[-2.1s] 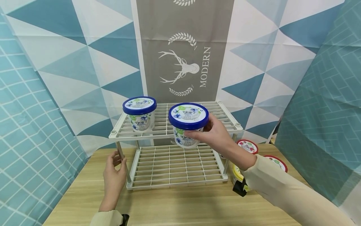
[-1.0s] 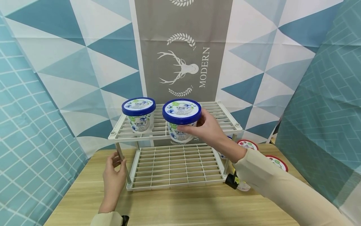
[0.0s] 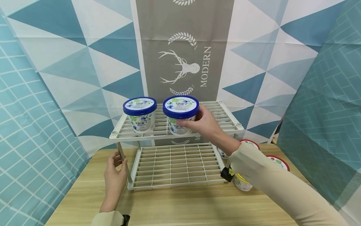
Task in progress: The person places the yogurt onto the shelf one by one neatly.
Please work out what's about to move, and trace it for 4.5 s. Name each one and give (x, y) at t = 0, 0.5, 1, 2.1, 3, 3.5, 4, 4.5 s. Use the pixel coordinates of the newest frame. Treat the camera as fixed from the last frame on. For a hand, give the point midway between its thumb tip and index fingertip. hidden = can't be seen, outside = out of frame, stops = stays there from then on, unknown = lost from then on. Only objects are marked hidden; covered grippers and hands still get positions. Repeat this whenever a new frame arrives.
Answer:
yogurt tub with blue lid: (180, 116) (179, 116) (178, 114) (174, 114) stops
right hand: (178, 113) (177, 113) (176, 111) (171, 110) (171, 111) (172, 111) (175, 109) (190, 108)

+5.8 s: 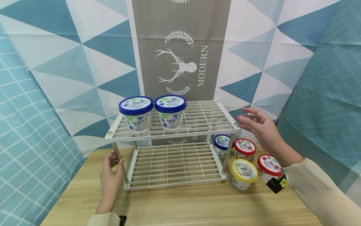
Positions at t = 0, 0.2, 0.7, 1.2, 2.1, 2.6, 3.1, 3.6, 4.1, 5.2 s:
right hand: (239, 115) (248, 118) (253, 138) (256, 153) (255, 170) (251, 176) (247, 178) (243, 177) (242, 175) (245, 176)

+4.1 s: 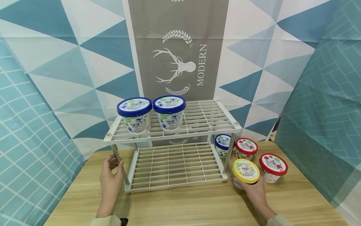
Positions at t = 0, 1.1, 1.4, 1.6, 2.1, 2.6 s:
yogurt tub with yellow lid: (245, 175) (246, 174) (249, 173) (251, 172) stops
right hand: (243, 175) (247, 176) (250, 174) (253, 174) stops

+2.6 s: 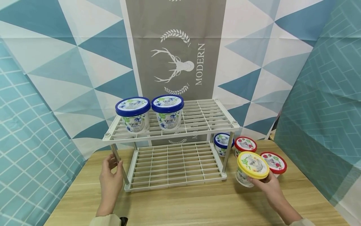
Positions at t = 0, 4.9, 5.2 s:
yogurt tub with yellow lid: (251, 169) (227, 118) (223, 115)
right hand: (252, 171) (228, 115) (224, 112)

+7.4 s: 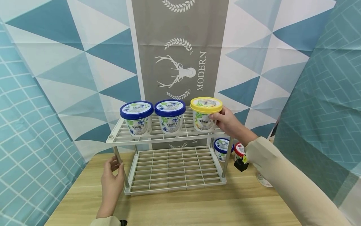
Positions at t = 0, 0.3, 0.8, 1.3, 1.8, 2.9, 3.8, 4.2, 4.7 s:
right hand: (206, 110) (204, 110) (203, 111) (201, 111) (203, 111) (204, 113) (233, 108) (252, 119) (267, 136)

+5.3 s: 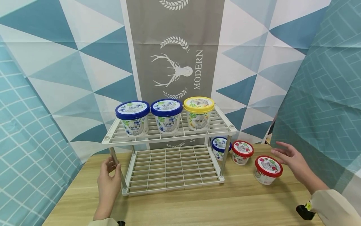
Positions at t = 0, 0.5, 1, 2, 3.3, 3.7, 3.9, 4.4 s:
right hand: (274, 148) (281, 157) (284, 163) (276, 173) (271, 172) stops

